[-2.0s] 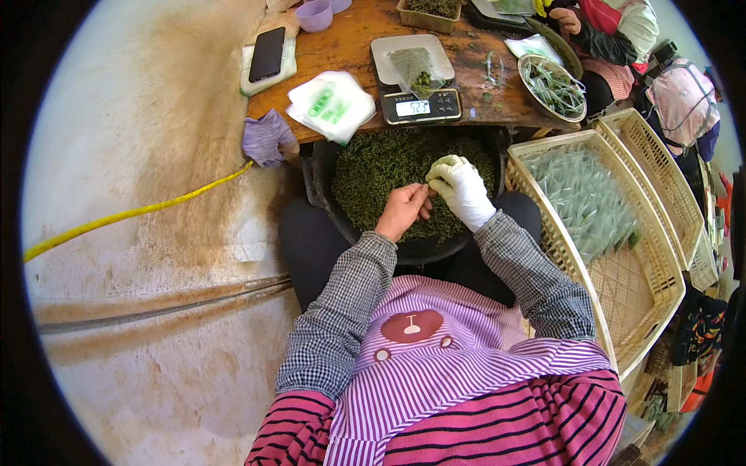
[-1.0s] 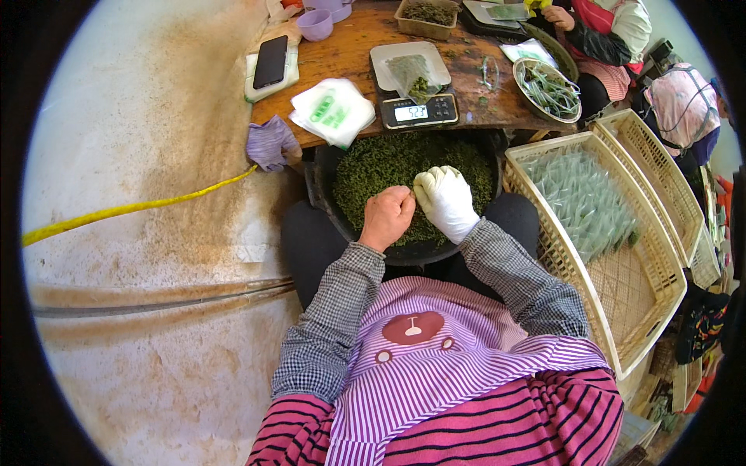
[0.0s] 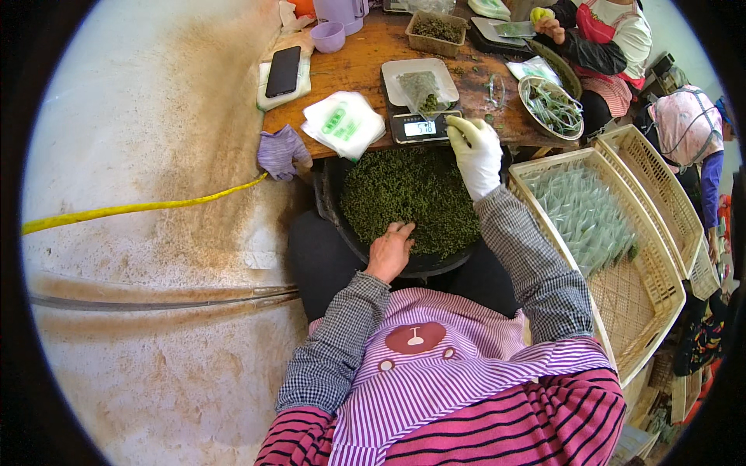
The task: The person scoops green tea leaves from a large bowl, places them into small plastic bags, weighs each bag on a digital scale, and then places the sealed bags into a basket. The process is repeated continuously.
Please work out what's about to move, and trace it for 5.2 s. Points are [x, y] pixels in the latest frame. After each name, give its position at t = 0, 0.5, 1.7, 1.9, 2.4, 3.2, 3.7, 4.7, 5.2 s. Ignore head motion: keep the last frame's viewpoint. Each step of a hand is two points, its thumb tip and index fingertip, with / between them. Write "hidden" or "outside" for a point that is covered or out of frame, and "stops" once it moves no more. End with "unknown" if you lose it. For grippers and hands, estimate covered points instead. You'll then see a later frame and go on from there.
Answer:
small clear plastic bag of green leaves: [421, 92] [416, 98] [464, 235] [450, 216] [475, 216] [587, 223] [589, 266] [589, 278] [595, 280]
left hand: [411, 242]/[411, 223] [398, 152]/[390, 119] [453, 227]/[455, 221] [449, 211]/[450, 208] [476, 201]/[479, 210] [581, 197]/[586, 209] [575, 218]/[574, 211] [511, 227]/[515, 230] [602, 269]/[594, 259]
right hand: [455, 132]/[454, 114] [440, 87]/[441, 89] [463, 247]/[466, 247] [450, 239]/[452, 228] [467, 244]/[469, 215] [579, 244]/[613, 205] [591, 258]/[603, 250] [589, 288]/[590, 280] [594, 287]/[594, 278]

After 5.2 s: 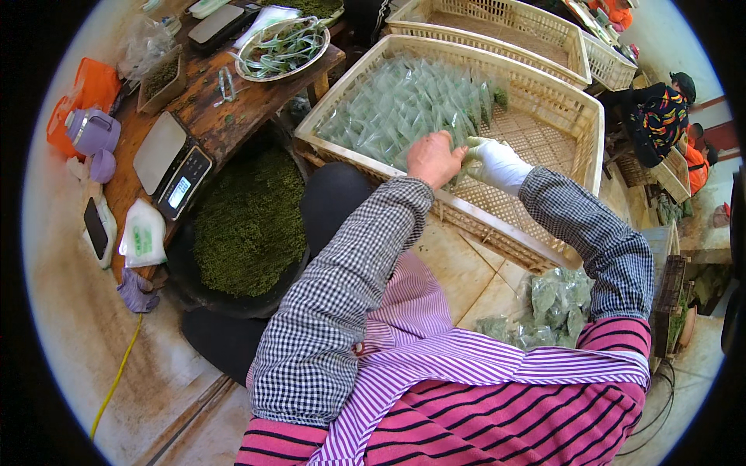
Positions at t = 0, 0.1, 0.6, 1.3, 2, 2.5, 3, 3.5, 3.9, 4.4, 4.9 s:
small clear plastic bag of green leaves: [463, 165] [461, 167] [448, 173] [448, 171] hidden hidden hidden hidden hidden hidden hidden
small clear plastic bag of green leaves: hidden hidden hidden hidden hidden hidden hidden hidden [198, 265] [255, 272] [213, 299]
left hand: [461, 150]/[446, 146] [454, 156]/[442, 155] [436, 160]/[432, 162] [433, 160]/[430, 161] [335, 194]/[331, 187] [167, 221]/[159, 228] [167, 218]/[162, 222] [164, 221]/[160, 224] [199, 269]/[202, 273] [253, 289]/[241, 280] [205, 312]/[206, 309]
right hand: [470, 172]/[464, 162] [478, 170]/[466, 162] [468, 172]/[453, 166] [469, 163]/[451, 159] [461, 162]/[449, 156] [409, 141]/[371, 137] [243, 233]/[223, 237] [245, 239]/[230, 236] [218, 264]/[220, 261] [242, 274]/[254, 271] [241, 287]/[234, 263]

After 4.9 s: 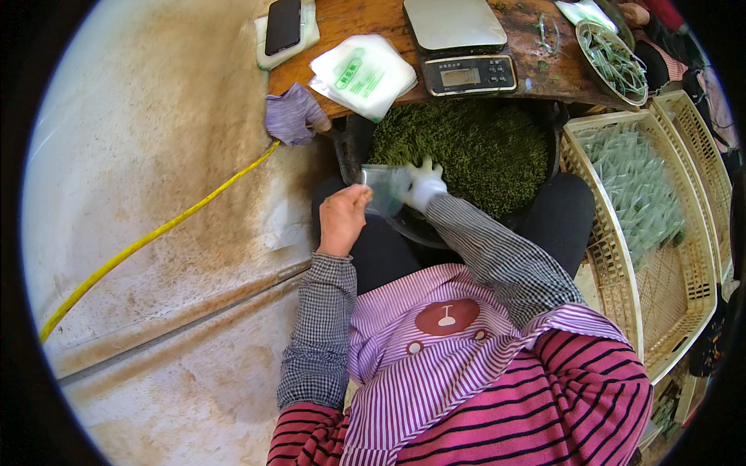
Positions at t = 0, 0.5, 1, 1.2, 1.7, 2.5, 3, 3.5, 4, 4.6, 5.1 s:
small clear plastic bag of green leaves: [386, 189] [404, 163] [418, 180] [418, 177] [428, 181] [424, 176] [431, 166] [433, 167] stops
left hand: [367, 194]/[368, 191] [401, 172]/[400, 170] [426, 196]/[427, 190] [422, 195]/[426, 192] [431, 198]/[437, 195] [432, 194]/[438, 189] [423, 177]/[421, 176] [428, 179]/[427, 177] [431, 184]/[436, 178] [428, 176]/[429, 176] [427, 178]/[430, 168]
right hand: [402, 193]/[409, 166] [436, 207]/[435, 190] [433, 165]/[445, 133] [442, 177]/[443, 160] [447, 186]/[452, 169] [442, 171]/[453, 165] [445, 193]/[459, 175] [453, 182]/[452, 169] [454, 172]/[451, 142] [437, 203]/[445, 186] [459, 176]/[459, 171]

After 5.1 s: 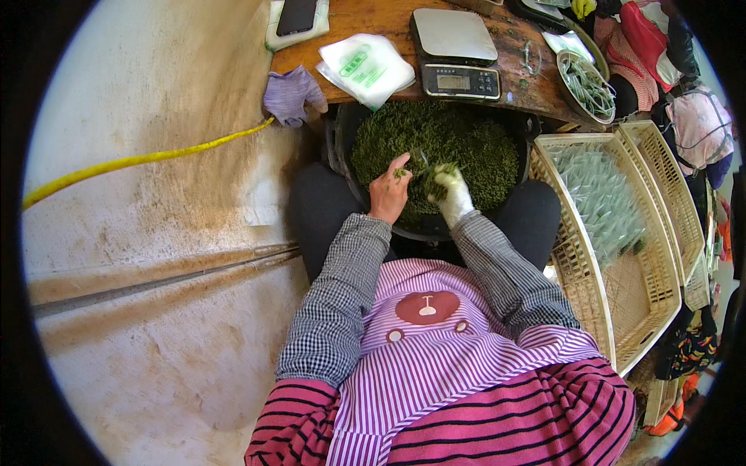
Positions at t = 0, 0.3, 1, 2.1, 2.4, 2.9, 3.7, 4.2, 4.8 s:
small clear plastic bag of green leaves: [416, 164] [415, 168] [423, 169] [453, 44] stops
left hand: [403, 176]/[407, 166] [403, 178]/[410, 161] [418, 186]/[419, 176] [444, 129]/[444, 126] [457, 90]/[455, 89] [485, 140]/[492, 147] [447, 144]/[453, 155] [459, 167]/[459, 173] [451, 169]/[447, 158]
right hand: [435, 175]/[434, 171] [431, 167]/[430, 146] [428, 160]/[425, 152] [491, 123]/[486, 112] [484, 128]/[478, 114] [498, 118]/[488, 106] [457, 56]/[455, 39] [472, 165]/[468, 154] [472, 169]/[468, 178]

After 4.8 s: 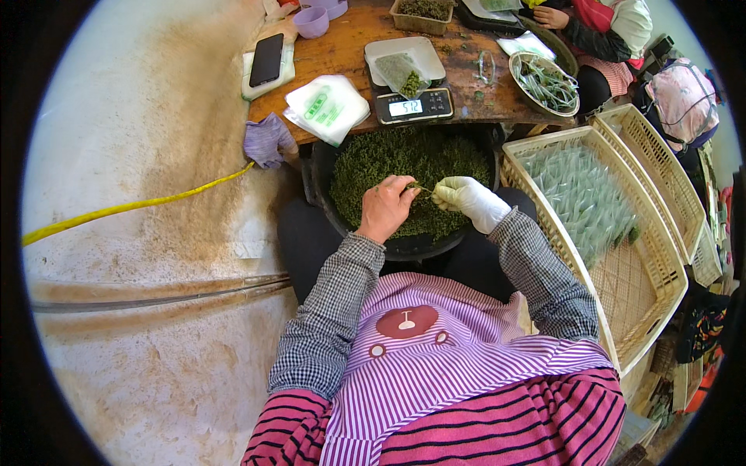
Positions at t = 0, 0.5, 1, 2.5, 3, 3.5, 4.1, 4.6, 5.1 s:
small clear plastic bag of green leaves: [401, 75] [401, 75] [401, 75] [401, 75] [401, 75] [401, 75] [394, 89] [432, 183] [462, 191]
left hand: [416, 191]/[411, 181] [382, 179]/[385, 180] [399, 183]/[404, 187] [389, 184]/[396, 186] [394, 191]/[401, 196] [394, 193]/[400, 192] [388, 133]/[373, 105] [428, 170]/[430, 167] [463, 173]/[469, 176]
right hand: [436, 188]/[433, 197] [452, 162]/[447, 168] [409, 86]/[409, 79] [442, 156]/[438, 158] [405, 85]/[410, 82] [430, 167]/[431, 145] [416, 79]/[418, 79] [444, 197]/[432, 177] [463, 208]/[462, 191]

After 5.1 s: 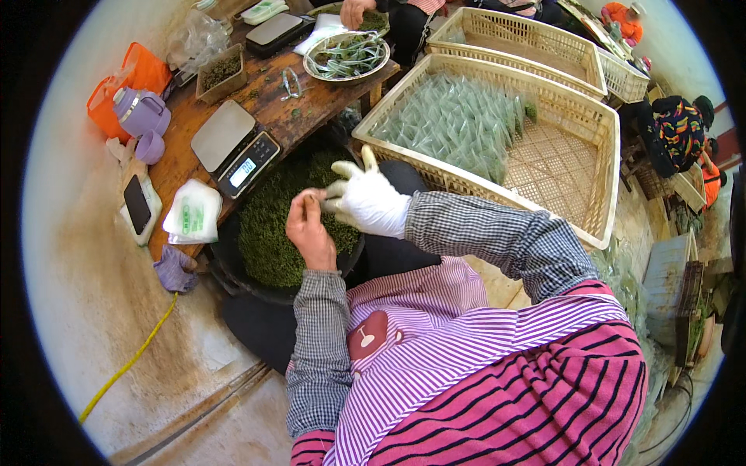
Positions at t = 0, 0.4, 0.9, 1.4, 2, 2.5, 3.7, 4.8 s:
small clear plastic bag of green leaves: [326, 205] [368, 172] [490, 149] hidden hidden hidden hidden hidden
left hand: [314, 192]/[321, 190] [342, 152]/[350, 150] [451, 134]/[446, 115] [325, 181]/[323, 174] [205, 204]/[204, 208] [293, 263]/[283, 258] [286, 258]/[283, 254] [303, 274]/[302, 267]
right hand: [339, 218]/[329, 204] [392, 193]/[376, 148] [494, 133]/[490, 120] [495, 138]/[507, 135] [324, 181]/[319, 163] [296, 241]/[302, 237] [283, 222]/[280, 227] [296, 255]/[292, 241]

